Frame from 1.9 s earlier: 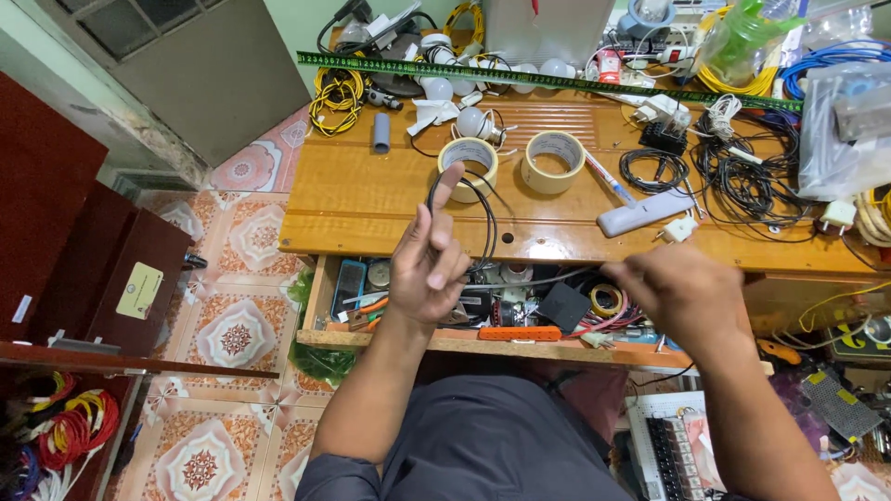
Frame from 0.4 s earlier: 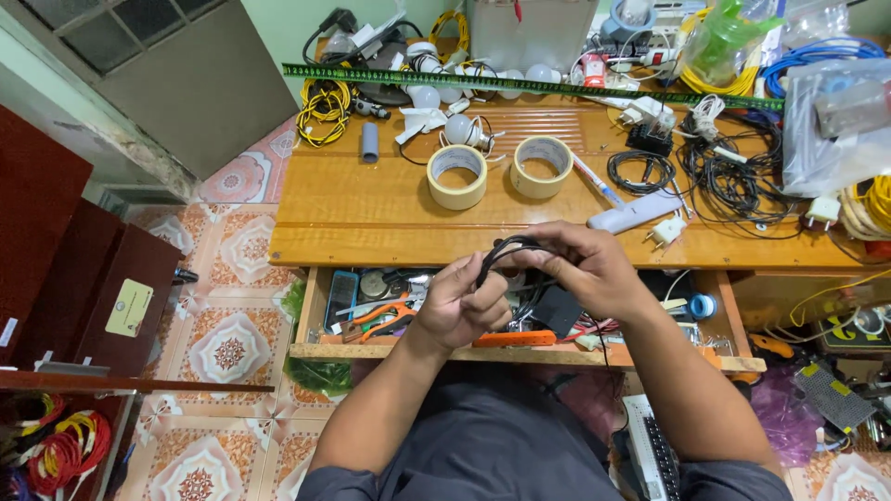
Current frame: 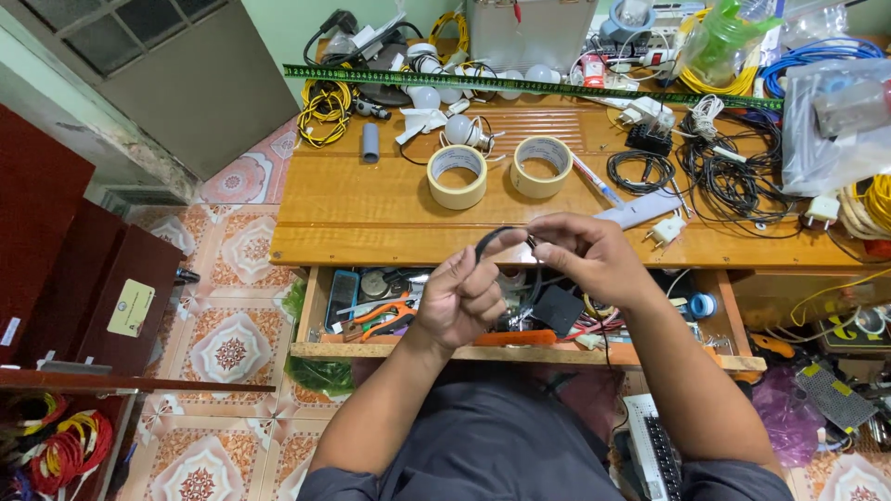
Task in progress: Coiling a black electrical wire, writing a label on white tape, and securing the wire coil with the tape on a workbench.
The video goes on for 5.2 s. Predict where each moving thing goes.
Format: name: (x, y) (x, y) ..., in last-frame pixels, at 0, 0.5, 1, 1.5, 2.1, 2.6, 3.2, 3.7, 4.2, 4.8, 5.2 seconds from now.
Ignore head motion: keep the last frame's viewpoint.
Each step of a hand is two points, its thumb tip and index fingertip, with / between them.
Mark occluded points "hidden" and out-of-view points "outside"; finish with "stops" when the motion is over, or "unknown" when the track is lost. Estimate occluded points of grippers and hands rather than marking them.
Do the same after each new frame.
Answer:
black wire coil: (510, 259) (435, 225) (502, 271) (507, 291) (440, 238) (504, 278) (454, 265) (455, 240) (521, 305) (433, 217) (493, 257)
left hand: (473, 251)/(522, 231) (394, 216)/(421, 176) (499, 264)/(524, 292) (472, 275)/(526, 261) (407, 234)/(431, 189) (496, 284)/(514, 311) (404, 252)/(449, 218) (449, 240)/(473, 205) (509, 325)/(550, 318) (401, 221)/(425, 175) (495, 276)/(519, 239)
right hand: (537, 247)/(526, 219) (591, 293)/(591, 282) (538, 310)/(528, 309) (577, 229)/(568, 223) (551, 325)/(547, 321) (510, 297)/(509, 268) (619, 241)/(617, 242) (527, 337)/(530, 332) (551, 284)/(557, 270) (572, 312)/(576, 309) (532, 328)/(534, 327)

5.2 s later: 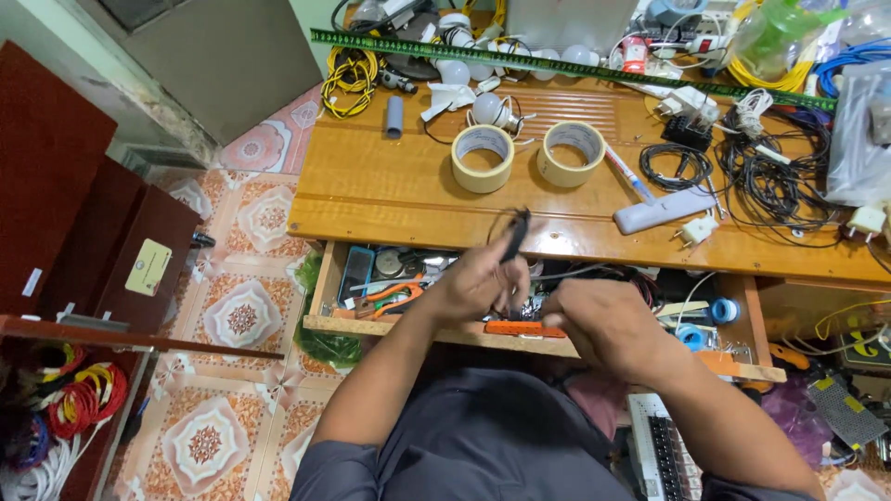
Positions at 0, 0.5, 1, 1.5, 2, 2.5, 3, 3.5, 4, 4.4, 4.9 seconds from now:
black wire coil: (514, 244) (540, 311) (458, 218) (522, 240) (519, 297) (457, 224) (448, 206) (526, 257) (533, 286) (485, 223) (492, 224)
left hand: (514, 263)/(542, 227) (504, 304)/(566, 302) (402, 214)/(451, 167) (536, 259)/(553, 229) (468, 285)/(545, 282) (398, 217)/(453, 181) (407, 210)/(443, 161) (524, 279)/(549, 272) (495, 284)/(550, 285) (434, 208)/(476, 182) (444, 203)/(485, 183)
right hand: (548, 319)/(549, 318) (621, 226)/(613, 239) (602, 285)/(599, 275) (548, 331)/(526, 323) (649, 227)/(628, 228) (677, 246)/(666, 239) (571, 320)/(567, 311) (564, 313)/(559, 300) (592, 232)/(589, 229) (566, 245)/(558, 225) (518, 269)/(520, 270)

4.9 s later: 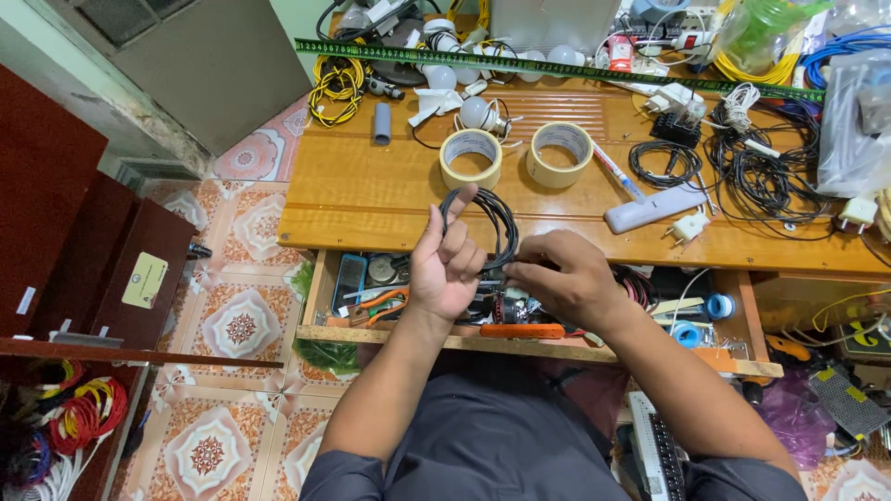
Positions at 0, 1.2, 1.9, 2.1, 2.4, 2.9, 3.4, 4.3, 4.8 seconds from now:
black wire coil: (482, 228) (498, 247) (502, 228) (504, 217) (499, 186) (522, 250) (532, 221) (534, 224) (542, 217)
left hand: (433, 208)/(474, 186) (465, 211)/(497, 226) (507, 247)/(526, 249) (502, 237)/(511, 247) (495, 217)/(500, 231) (517, 231)/(513, 267) (524, 212)/(531, 186) (522, 200)/(542, 183) (545, 194)/(548, 190)
right hand: (509, 273)/(510, 274) (492, 290)/(486, 266) (487, 260)/(484, 244) (498, 261)/(499, 247) (522, 246)/(538, 230) (521, 247)/(512, 230) (555, 200)/(548, 192) (543, 202)/(539, 198) (555, 188)/(552, 181)

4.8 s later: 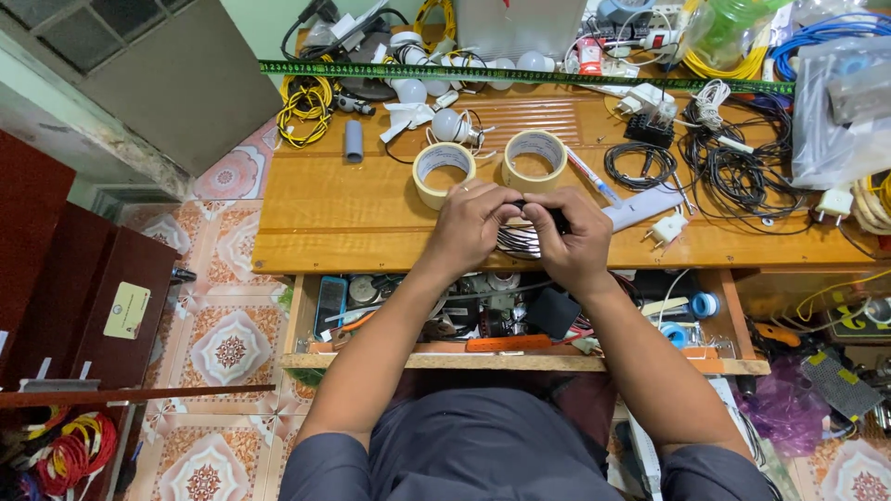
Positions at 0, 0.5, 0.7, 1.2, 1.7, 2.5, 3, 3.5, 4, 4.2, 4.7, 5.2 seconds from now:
black wire coil: (519, 231) (473, 210) (480, 228) (511, 253) (516, 255) (525, 275) (532, 274) (528, 274) (531, 271) (534, 269) (523, 258) (517, 249)
roll of masking tape: (533, 160) (533, 160) (532, 162) (522, 155) (506, 185) (524, 206) (525, 206) (520, 205) (528, 203) (534, 205) (506, 199) (501, 197)
left hand: (521, 207)/(524, 202) (447, 180)/(464, 182) (459, 193)/(476, 194) (507, 225)/(502, 218) (521, 236)/(511, 225) (537, 267)/(521, 250) (533, 259)/(521, 247) (534, 258)/(525, 248) (524, 245)/(524, 239) (524, 242)/(528, 238) (521, 231)/(517, 225) (514, 224)/(509, 219)
right hand: (529, 202)/(526, 195) (554, 167)/(548, 138) (537, 187)/(533, 171) (523, 200)/(528, 186) (536, 190)/(556, 136) (554, 195)/(557, 192) (568, 178)/(559, 175) (549, 178)/(547, 184) (575, 165)/(567, 173) (583, 169)/(575, 172) (551, 178)/(555, 170) (542, 190)/(556, 176)

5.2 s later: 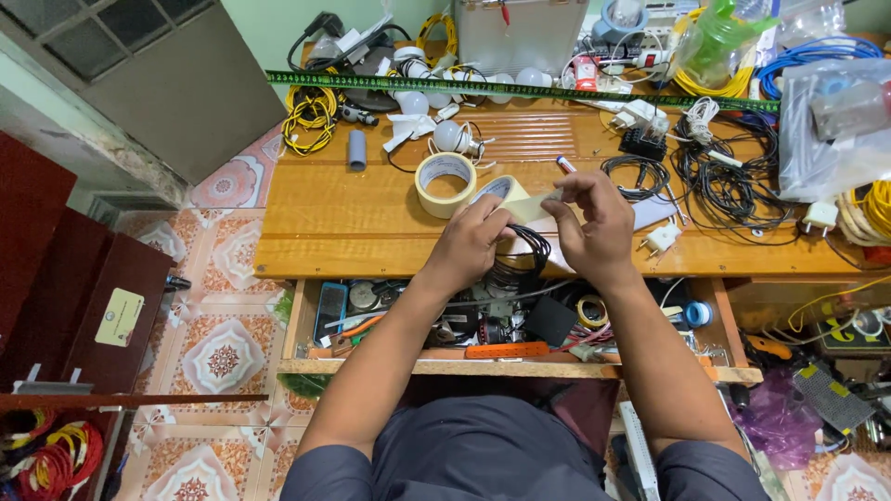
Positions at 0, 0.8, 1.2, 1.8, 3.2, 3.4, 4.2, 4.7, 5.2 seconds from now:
black wire coil: (518, 256) (518, 272) (516, 271) (508, 264) (493, 253) (485, 239) (508, 247) (492, 226) (504, 231)
roll of masking tape: (503, 205) (498, 211) (504, 215) (507, 233) (507, 235) (510, 220) (532, 206) (540, 187) (535, 182)
torn piece of masking tape: hidden hidden hidden hidden hidden hidden (598, 118) (554, 88) (546, 141)
left hand: (515, 231)/(510, 226) (524, 246)/(512, 239) (517, 236)/(512, 244) (500, 219)/(506, 242) (488, 203)/(504, 226) (473, 193)/(496, 200) (491, 209)/(498, 226) (479, 198)/(483, 203) (499, 209)/(505, 205)
right hand: (543, 198)/(557, 184) (523, 231)/(523, 202) (516, 218)/(517, 213) (519, 215)/(517, 219) (515, 229)/(520, 236) (542, 248)/(547, 255) (564, 195)/(604, 124) (547, 168)/(553, 93) (506, 218)/(567, 136)

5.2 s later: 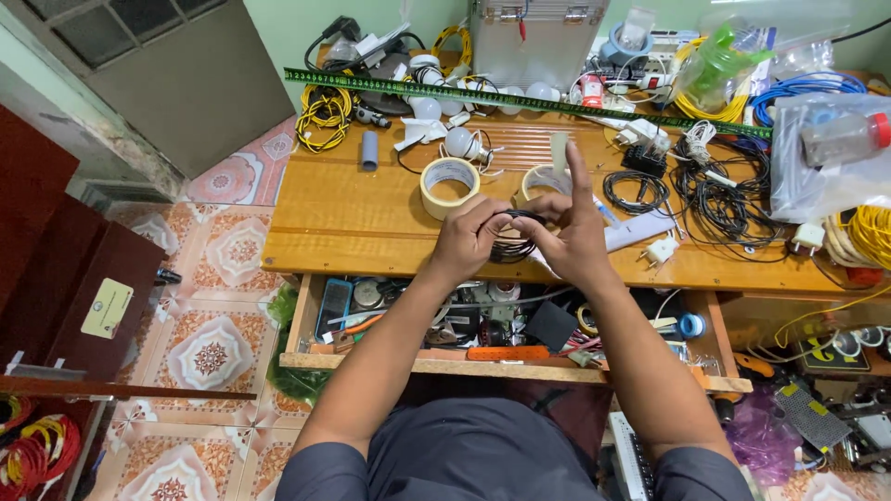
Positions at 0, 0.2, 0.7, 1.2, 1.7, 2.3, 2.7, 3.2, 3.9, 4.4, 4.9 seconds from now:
black wire coil: (514, 235) (516, 236) (518, 239) (514, 255) (510, 261) (517, 256) (515, 249) (517, 246) (511, 247) (519, 254) (502, 239)
torn piece of masking tape: (560, 150) (570, 152) (575, 154) (557, 168) (533, 180) (541, 180) (548, 179) (562, 168) (550, 175) stops
left hand: (510, 213)/(516, 210) (509, 210)/(511, 207) (501, 207)/(505, 200) (498, 217)/(502, 219) (507, 223)/(511, 211) (516, 229)/(512, 229) (516, 223)/(506, 226) (522, 221)/(524, 207) (511, 218)/(515, 213) (526, 226)/(526, 222) (510, 213)/(508, 211)
right hand: (516, 222)/(580, 146) (525, 217)/(590, 146) (532, 216)/(599, 145) (531, 238)/(584, 156) (514, 253)/(554, 162) (510, 243)/(557, 165) (512, 240)/(566, 167) (524, 221)/(589, 157) (516, 227)/(571, 162) (528, 220)/(565, 168) (540, 208)/(555, 163)

